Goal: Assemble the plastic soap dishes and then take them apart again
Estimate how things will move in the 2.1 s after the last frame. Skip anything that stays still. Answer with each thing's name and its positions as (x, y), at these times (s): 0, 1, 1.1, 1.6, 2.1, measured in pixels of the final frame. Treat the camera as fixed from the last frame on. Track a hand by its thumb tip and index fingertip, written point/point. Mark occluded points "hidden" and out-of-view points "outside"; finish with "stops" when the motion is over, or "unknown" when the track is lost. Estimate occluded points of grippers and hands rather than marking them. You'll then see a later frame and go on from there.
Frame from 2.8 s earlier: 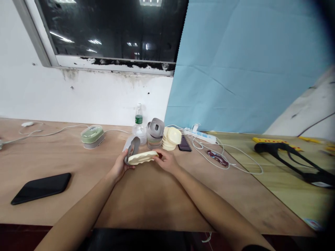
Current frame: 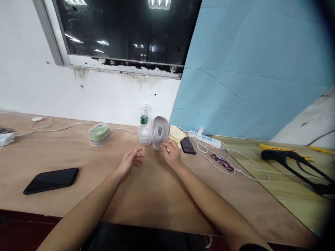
gray soap dish shell: (160, 132) (166, 125) stops
green soap dish: (99, 132) (103, 133) (109, 137) (138, 163) (140, 168)
clear soap dish lid: (99, 129) (103, 131) (109, 135) (139, 160) (139, 138)
left hand: (137, 149)/(141, 150) (106, 137)/(98, 127) (110, 143)/(103, 132) (138, 166)/(136, 156) (127, 131)/(139, 142)
right hand: (162, 146)/(160, 145) (163, 157)/(161, 156) (163, 157)/(161, 156) (151, 169)/(151, 154) (154, 165)/(155, 151)

